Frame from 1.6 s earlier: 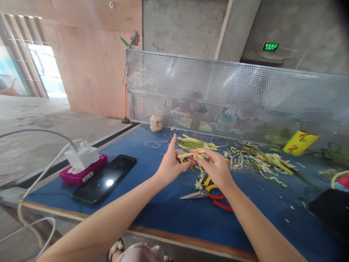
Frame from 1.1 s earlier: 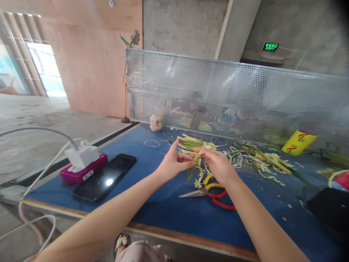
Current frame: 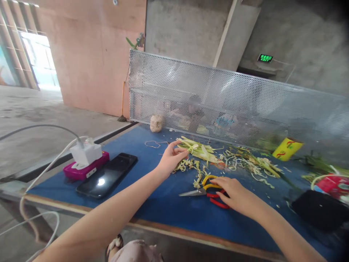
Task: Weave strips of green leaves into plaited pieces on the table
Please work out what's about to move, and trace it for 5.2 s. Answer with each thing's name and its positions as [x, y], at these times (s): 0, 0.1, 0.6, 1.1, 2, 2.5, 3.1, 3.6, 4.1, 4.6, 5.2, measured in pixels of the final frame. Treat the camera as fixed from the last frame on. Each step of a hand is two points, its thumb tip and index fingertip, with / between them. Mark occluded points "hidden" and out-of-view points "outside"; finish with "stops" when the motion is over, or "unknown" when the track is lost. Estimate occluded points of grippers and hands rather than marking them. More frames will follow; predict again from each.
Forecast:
scissors with red and yellow handles: [208, 191] [209, 192] [208, 194] [231, 188] [232, 188] [233, 188] [234, 191] [237, 193] [241, 199] stops
plaited green leaf piece: [183, 151] [183, 151] [181, 149] [184, 149] [202, 158] [201, 160] [201, 160] [201, 162] [204, 174] [204, 174] [204, 178]
left hand: [191, 151]/[183, 143] [191, 151]/[183, 143] [190, 152]/[184, 145] [192, 154]/[185, 143] [198, 164]/[195, 141] [199, 168]/[197, 143] [199, 166]/[196, 143] [199, 168]/[197, 144] [201, 175]/[198, 148] [201, 176]/[198, 147] [201, 178]/[197, 147]
right hand: [220, 192]/[210, 184] [222, 194]/[211, 185] [227, 196]/[209, 187] [239, 193]/[232, 183] unknown

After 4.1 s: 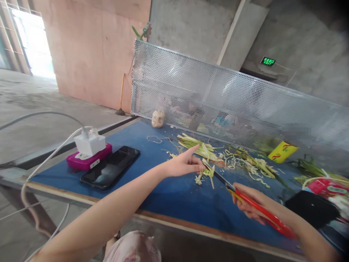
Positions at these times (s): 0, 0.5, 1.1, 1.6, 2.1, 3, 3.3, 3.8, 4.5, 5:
scissors with red and yellow handles: [240, 195] [239, 195] [239, 193] [226, 190] stops
plaited green leaf piece: [207, 170] [208, 170] [208, 173] [190, 146] [194, 144] [189, 142] [189, 143] [195, 146] [196, 147] [194, 145]
left hand: [205, 170]/[202, 144] [205, 171]/[201, 144] [205, 173]/[200, 144] [195, 145]/[191, 136] [193, 143]/[189, 135] [188, 143]/[179, 132] [189, 145]/[180, 133] [193, 147]/[184, 121] [194, 148]/[186, 124] [194, 145]/[186, 126]
right hand: [229, 193]/[235, 204] [229, 198]/[236, 204] [231, 190]/[236, 200] [223, 192]/[229, 189] [209, 161]/[209, 151] [195, 143]/[192, 144] [195, 145]/[193, 146] [202, 147]/[200, 145] [203, 148]/[197, 144] [204, 145]/[202, 146]

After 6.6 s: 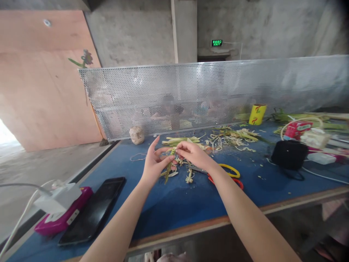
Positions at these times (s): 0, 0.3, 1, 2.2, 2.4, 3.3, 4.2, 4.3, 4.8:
scissors with red and yellow handles: [226, 173] [226, 173] [212, 174] [216, 165] [209, 169] [208, 172] stops
plaited green leaf piece: [171, 162] [171, 161] [168, 154] [174, 155] [175, 158] [178, 161] stops
left hand: [174, 157]/[159, 137] [175, 157]/[162, 138] [170, 153]/[158, 138] [171, 156]/[158, 137] [172, 158]/[152, 136] [176, 162]/[156, 137] stops
right hand: [177, 151]/[177, 154] [179, 149]/[180, 151] [219, 175]/[215, 172] [211, 168]/[215, 159] [205, 175]/[208, 164] [204, 178]/[206, 170] [206, 178]/[208, 173] stops

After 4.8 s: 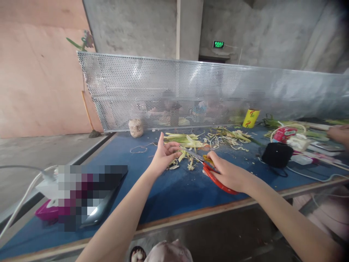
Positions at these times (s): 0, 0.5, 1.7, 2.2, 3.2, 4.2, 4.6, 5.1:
scissors with red and yellow handles: [209, 166] [208, 167] [214, 168] [219, 168] stops
plaited green leaf piece: [183, 155] [183, 155] [176, 150] [173, 147] [173, 146] [175, 151] stops
left hand: [181, 154]/[162, 132] [183, 156]/[164, 132] [177, 148]/[162, 131] [175, 146]/[162, 132] [174, 147]/[163, 133] [175, 148]/[163, 137] [174, 148]/[163, 138] [177, 149]/[165, 136]
right hand: [206, 170]/[208, 166] [206, 171]/[208, 167] [213, 169]/[218, 166] [192, 175]/[188, 176] [188, 172]/[187, 175] [201, 154]/[200, 157] [200, 145]/[199, 148] [191, 150]/[186, 147]

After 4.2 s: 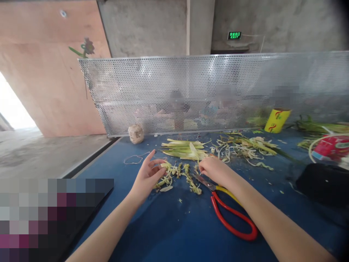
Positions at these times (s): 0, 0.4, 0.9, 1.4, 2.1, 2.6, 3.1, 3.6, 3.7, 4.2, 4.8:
plaited green leaf piece: [167, 170] [166, 170] [168, 172] [168, 174] [165, 172] [171, 173] [176, 179] [177, 174] stops
left hand: [166, 167]/[156, 150] [165, 167]/[156, 151] [168, 169]/[157, 150] [167, 171]/[159, 152] [165, 173]/[158, 153] [169, 179]/[161, 156] [175, 184]/[163, 156] [176, 183]/[165, 155] [175, 182]/[163, 155] [178, 182]/[166, 156] [177, 178]/[168, 158]
right hand: [205, 172]/[203, 175] [202, 161]/[201, 165] [189, 169]/[184, 163] [174, 196]/[165, 193] [211, 152]/[203, 151] [176, 192]/[175, 181] [177, 183]/[172, 172] [181, 168]/[177, 169] [180, 170]/[177, 166] [178, 179]/[173, 178] [179, 180]/[173, 178]

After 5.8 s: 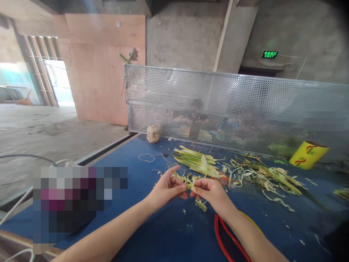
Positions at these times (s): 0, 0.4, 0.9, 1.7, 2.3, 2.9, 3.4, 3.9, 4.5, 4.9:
plaited green leaf piece: [189, 185] [189, 188] [189, 189] [183, 194] [189, 185] [198, 188] [188, 185] [187, 187] [187, 198] [186, 202]
left hand: [189, 187]/[182, 168] [186, 191]/[186, 163] [190, 191]/[185, 160] [192, 183]/[187, 167] [193, 169]/[187, 158] [190, 176]/[186, 162] [188, 171]/[181, 161] [190, 175]/[181, 158] [191, 178]/[183, 161] [181, 173]/[175, 153]
right hand: [190, 188]/[189, 191] [187, 190]/[184, 191] [187, 191]/[186, 198] [185, 197]/[187, 200] [191, 189]/[189, 184] [194, 177]/[188, 185] [187, 190]/[186, 189] [188, 191]/[183, 193] [198, 181]/[194, 180] [205, 181]/[202, 176]

